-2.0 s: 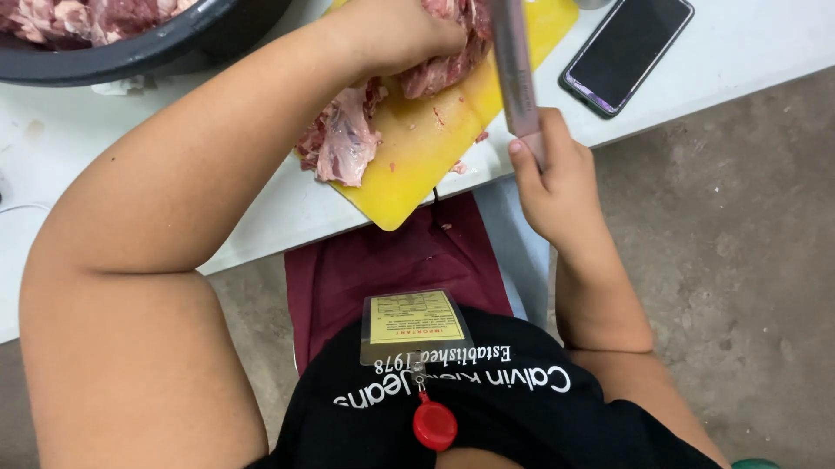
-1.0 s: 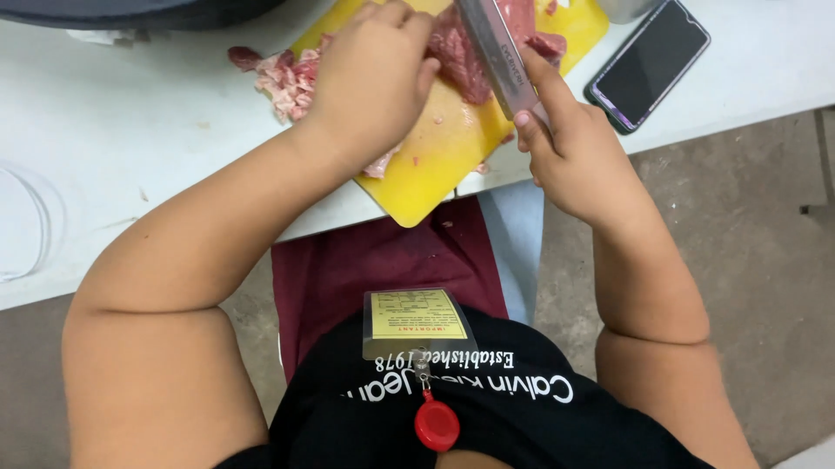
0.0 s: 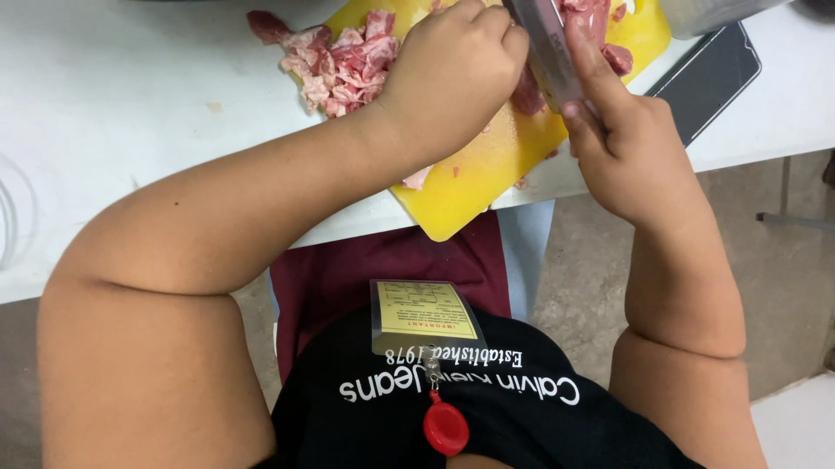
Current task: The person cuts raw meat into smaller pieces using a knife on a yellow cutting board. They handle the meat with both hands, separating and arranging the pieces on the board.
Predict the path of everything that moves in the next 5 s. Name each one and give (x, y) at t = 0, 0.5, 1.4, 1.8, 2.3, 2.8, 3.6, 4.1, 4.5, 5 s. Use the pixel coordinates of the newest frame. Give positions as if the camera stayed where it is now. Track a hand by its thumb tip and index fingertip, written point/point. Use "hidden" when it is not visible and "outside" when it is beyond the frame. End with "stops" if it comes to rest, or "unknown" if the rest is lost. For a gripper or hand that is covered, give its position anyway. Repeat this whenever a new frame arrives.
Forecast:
pink-handled kitchen knife: (556, 65) (590, 107) (574, 106) (558, 98) (549, 129) (581, 195) (564, 90) (573, 87) (622, 108) (627, 135)
large chunk of raw meat: (555, 42) (529, 44) (543, 50) (548, 81) (527, 84) (498, 77) (463, 10) stops
flat slice of lean red meat: hidden hidden hidden hidden hidden hidden (505, 22) (533, 1) (520, 90) (538, 112)
left hand: (488, 64)/(497, 62) (488, 66)/(478, 51) (511, 57)/(505, 36) (487, 81)/(507, 66) (475, 85)/(503, 76) (491, 50)/(478, 61) (484, 25)/(504, 20) (526, 23)/(534, 9) (478, 78)/(505, 35) (502, 108)/(517, 82)
right hand: (577, 117)/(573, 34) (609, 162)/(623, 89) (589, 163)/(594, 92) (575, 143)/(572, 63) (560, 171)/(559, 99) (616, 242)/(597, 176) (615, 181)/(572, 79) (588, 134)/(586, 61) (616, 148)/(646, 79) (619, 171)/(660, 107)

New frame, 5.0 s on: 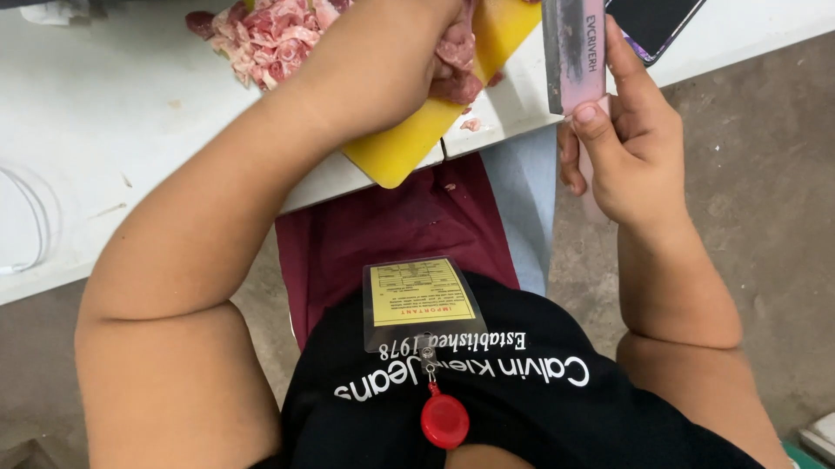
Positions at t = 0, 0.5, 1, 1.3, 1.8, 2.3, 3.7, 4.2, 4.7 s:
pink-handled kitchen knife: (578, 65) (577, 59) (487, 38) (486, 41) outside (513, 50) (454, 123) (483, 90) (434, 88)
yellow cutting board: (424, 72) (424, 72) (376, 77) (375, 57) (363, 63) (390, 76) stops
flat slice of lean red meat: (455, 63) (341, 76) (341, 76) (341, 76) (341, 76) (318, 119) (379, 77) (420, 57) (366, 71)
right hand: (579, 105)/(608, 23) (574, 108)/(608, 33) (523, 77)/(493, 19) (568, 50)/(524, 30) (554, 17)/outside (536, 103)/(532, 20) (472, 170)/(484, 107) (484, 116)/(514, 60) (450, 115)/(450, 46)

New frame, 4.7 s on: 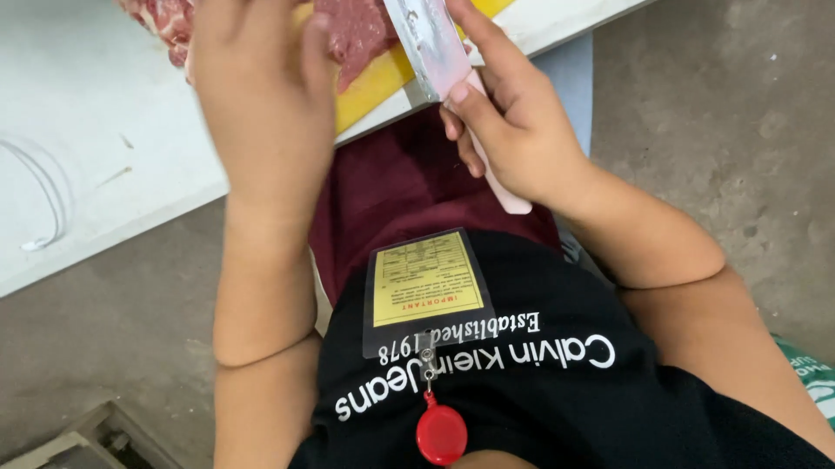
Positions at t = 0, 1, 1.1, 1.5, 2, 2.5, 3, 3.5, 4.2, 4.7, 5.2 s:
pink-handled kitchen knife: (437, 55) (418, 67) (421, 46) (425, 89) (430, 114) (422, 124) (402, 77) (398, 87) (379, 73) (393, 97) (428, 154)
flat slice of lean red meat: (357, 33) (372, 52) (380, 42) (369, 53) (369, 59) (364, 60) (349, 49) (341, 47) (323, 34) (334, 42) (353, 58)
left hand: (309, 23)/outside (356, 43)/(353, 39) (362, 40)/(364, 37) (340, 45)/(345, 49) (344, 49)/(348, 44) (334, 50)/(344, 50) (342, 69)/(342, 44) (336, 71)/(343, 57) (328, 73)/(335, 61) (320, 70)/(330, 60) (314, 66)/(324, 58)
right hand: (456, 86)/(455, 2) (431, 80)/(405, 29) (435, 62)/(403, 29) (442, 111)/(432, 42) (449, 145)/(443, 76) (445, 161)/(438, 91) (420, 110)/(406, 24) (417, 115)/(399, 29) (399, 101)/(375, 14) (413, 128)/(386, 44) (469, 197)/(442, 127)

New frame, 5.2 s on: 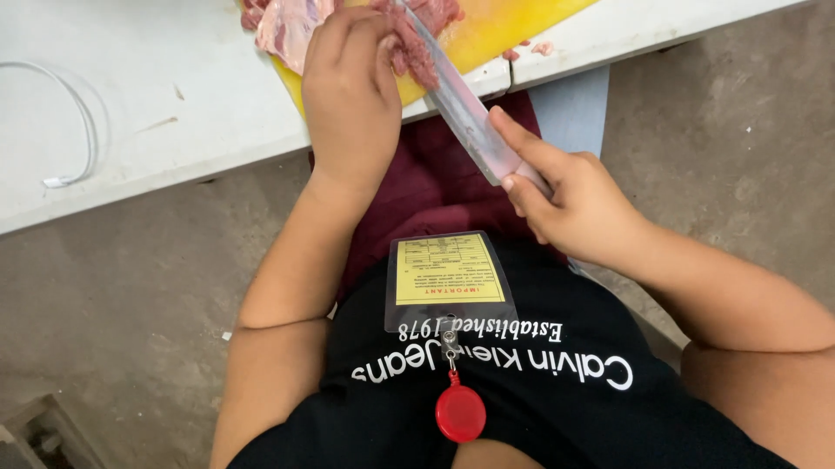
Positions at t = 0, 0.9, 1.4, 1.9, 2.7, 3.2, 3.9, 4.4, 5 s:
pink-handled kitchen knife: (479, 137) (505, 89) (449, 71) (466, 96) (458, 82) (483, 105) (467, 114) (479, 107) (571, 48)
small meat trimming: hidden hidden hidden hidden hidden (381, 80) (376, 91) (306, 111) hidden
left hand: (381, 38)/(391, 31) (410, 30)/(372, 4) (379, 42)/(380, 33) (371, 51)/(372, 46) (375, 63)/(369, 66) (358, 84)/(356, 77) (350, 94)/(348, 88) (301, 89)/(294, 85) (405, 16)/outside
right hand: (515, 183)/(496, 111) (540, 157)/(531, 87) (489, 135)/(465, 60) (508, 146)/(478, 83) (507, 123)/(463, 52) (544, 156)/(499, 80) (538, 163)/(484, 90) (560, 159)/(502, 91) (601, 101)/(612, 7)

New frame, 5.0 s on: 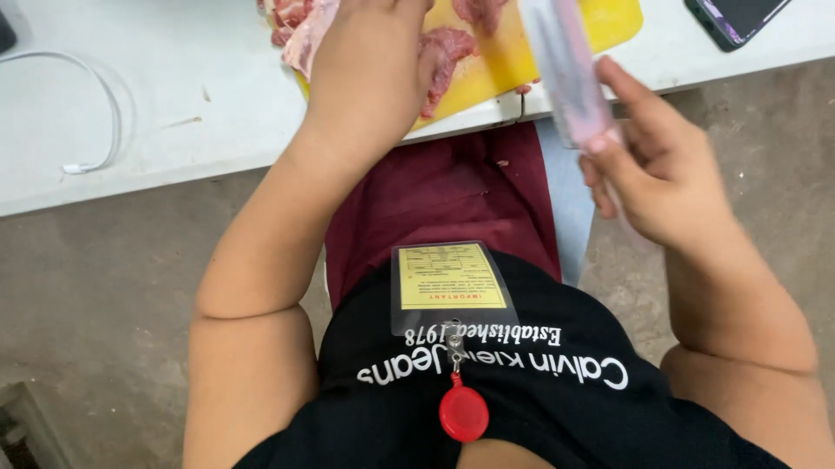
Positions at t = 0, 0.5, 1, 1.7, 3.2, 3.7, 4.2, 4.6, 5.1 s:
pink-handled kitchen knife: (574, 94) (546, 97) (517, 92) (466, 101) (463, 152) (447, 88) (460, 139) (451, 117) (446, 108)
flat slice of lean red meat: (444, 59) (442, 70) (436, 73) (427, 77) (419, 77) (411, 68) (417, 76) (414, 80) (402, 61)
left hand: (424, 51)/(426, 12) (408, 74)/(445, 37) unknown
right hand: (598, 143)/(612, 62) (559, 136)/(574, 61) (528, 134)/(545, 61) (476, 133)/(479, 52) (479, 195)/(481, 119) (457, 127)/(456, 48) (472, 182)/(473, 106) (465, 162)/(462, 84) (459, 146)/(452, 66)

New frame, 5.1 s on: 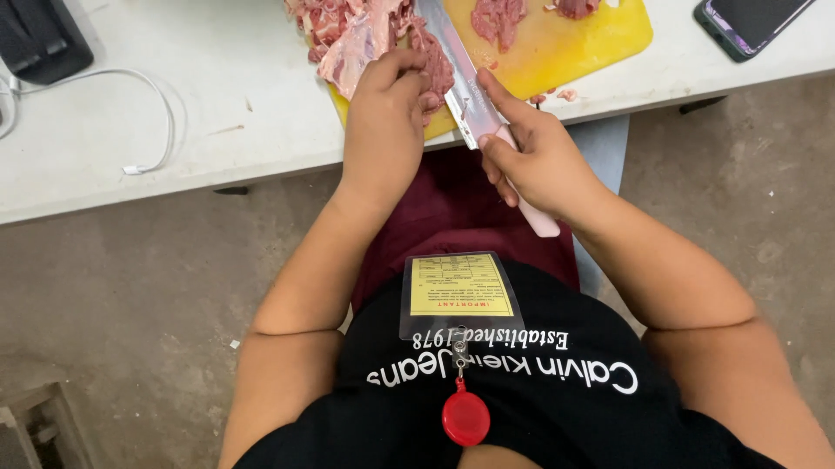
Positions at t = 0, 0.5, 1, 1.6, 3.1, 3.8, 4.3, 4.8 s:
pink-handled kitchen knife: (475, 111) (492, 149) (497, 156) (487, 144) (493, 82) (489, 72) (541, 125) (506, 109)
flat slice of lean red meat: (433, 70) (439, 76) (443, 82) (449, 70) (480, 73) stops
left hand: (415, 92)/(433, 86) (416, 92)/(425, 89) (417, 95)/(427, 77) (437, 87)/(450, 97) (453, 58)/(450, 74) (450, 61)/(450, 64) (443, 65)/(435, 87) (458, 57)/(443, 79)
right hand: (487, 145)/(481, 72) (510, 186)/(502, 115) (523, 206)/(508, 140) (519, 210)/(507, 145) (528, 156)/(512, 85) (525, 151)/(504, 72) (575, 195)/(560, 121) (525, 163)/(521, 87)

